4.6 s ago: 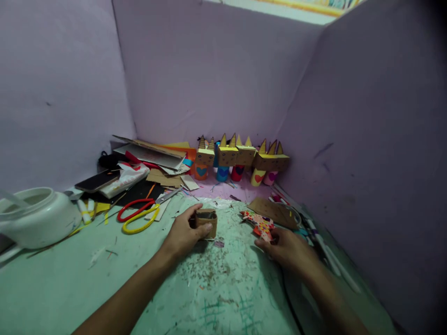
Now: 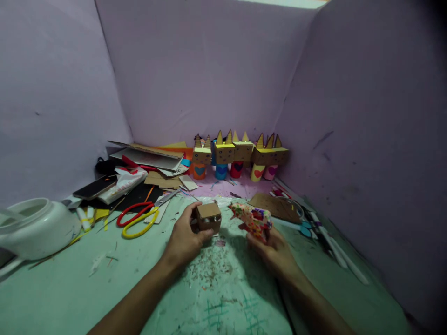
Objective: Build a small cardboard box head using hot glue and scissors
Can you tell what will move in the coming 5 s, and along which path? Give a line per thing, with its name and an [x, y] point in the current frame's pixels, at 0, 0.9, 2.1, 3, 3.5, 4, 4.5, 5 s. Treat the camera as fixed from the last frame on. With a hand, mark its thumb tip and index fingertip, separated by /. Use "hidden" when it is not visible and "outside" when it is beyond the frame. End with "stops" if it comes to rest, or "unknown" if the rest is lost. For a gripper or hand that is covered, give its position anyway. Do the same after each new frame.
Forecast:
small cardboard box: [208, 219] [215, 231] [216, 237] [215, 236] [213, 235] [213, 234] [213, 236] [213, 238]
colorful patterned hot glue gun: [253, 220] [261, 224] stops
left hand: [215, 231]/[204, 205] [220, 247]/[221, 227] [213, 224]/[216, 221] [214, 231]/[212, 218] [217, 232]/[213, 220] [217, 233]/[211, 220] [215, 235]/[215, 223] [207, 219]/[212, 224]
right hand: [247, 233]/[244, 226] [227, 230]/[225, 220] [221, 233]/[222, 221] [217, 252]/[220, 211] [216, 252]/[219, 211] [218, 250]/[223, 218] [223, 248]/[224, 228] [219, 247]/[219, 239]

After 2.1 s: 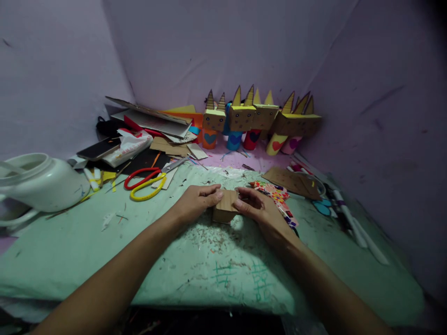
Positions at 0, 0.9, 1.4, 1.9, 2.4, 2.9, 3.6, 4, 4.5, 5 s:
left hand: [224, 193]/[226, 190] [225, 200]/[222, 188] [229, 201]/[223, 189] [229, 202]/[221, 190] [226, 204]/[225, 193] [217, 188]/[222, 193] [213, 214]/[233, 208] [213, 214]/[230, 205] [220, 206]/[223, 188] [234, 236]/[230, 184]
right hand: [232, 202]/[233, 191] [225, 220]/[231, 181] [225, 220]/[230, 181] [227, 218]/[234, 188] [234, 217]/[236, 198] [229, 216]/[229, 208] [231, 215]/[228, 209] [233, 218]/[225, 211] [234, 222]/[229, 190] [230, 223]/[235, 183]

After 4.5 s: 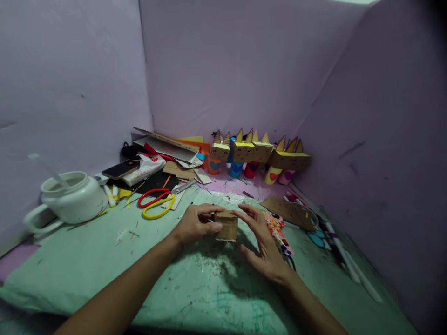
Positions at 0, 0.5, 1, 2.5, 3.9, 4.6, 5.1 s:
small cardboard box: [226, 226] [233, 231] [238, 238] [235, 221] [235, 218] [236, 219] [230, 218]
left hand: [225, 229]/[228, 213] [237, 257]/[234, 209] [241, 253]/[242, 225] [231, 229]/[226, 207] [233, 236]/[230, 209] [221, 235]/[217, 207] [234, 232]/[223, 207]
right hand: [237, 245]/[233, 215] [232, 246]/[238, 209] [233, 252]/[236, 223] [238, 233]/[250, 199] [240, 232]/[245, 228] [253, 231]/[255, 223] [239, 231]/[239, 226]

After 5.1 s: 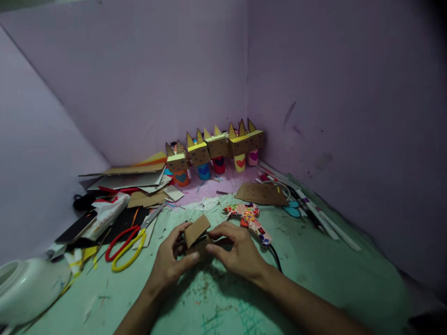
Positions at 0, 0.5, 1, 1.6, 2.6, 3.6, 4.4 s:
colorful patterned hot glue gun: [248, 217] [248, 217] [245, 216] [236, 224] [228, 243] [229, 244] [231, 238]
left hand: [200, 253]/[192, 225] [201, 263]/[197, 231] [194, 253]/[177, 217] [192, 249]/[182, 226] [198, 246]/[186, 226] stops
right hand: [208, 247]/[207, 241] [215, 240]/[219, 238] [242, 225]/[257, 235] [235, 248]/[234, 240] [229, 263]/[226, 260] [231, 264]/[235, 267] [234, 258]/[239, 263]

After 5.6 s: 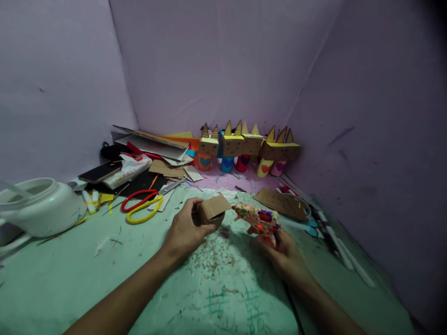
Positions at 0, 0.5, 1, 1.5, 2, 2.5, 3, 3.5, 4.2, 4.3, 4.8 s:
small cardboard box: [212, 210] [218, 220] [218, 223] [217, 224] [214, 223] [215, 223] stops
left hand: [214, 226]/[204, 203] [215, 235]/[211, 210] [211, 237]/[211, 212] [212, 241]/[213, 213] [212, 240]/[212, 213] [207, 235]/[220, 224] [209, 234]/[215, 229] [210, 234]/[214, 231] stops
right hand: [256, 235]/[253, 229] [258, 217]/[261, 216] [235, 237]/[224, 212] [230, 237]/[222, 221] [224, 233]/[217, 229] [226, 233]/[217, 230] [226, 233]/[218, 232] [225, 233]/[221, 234] stops

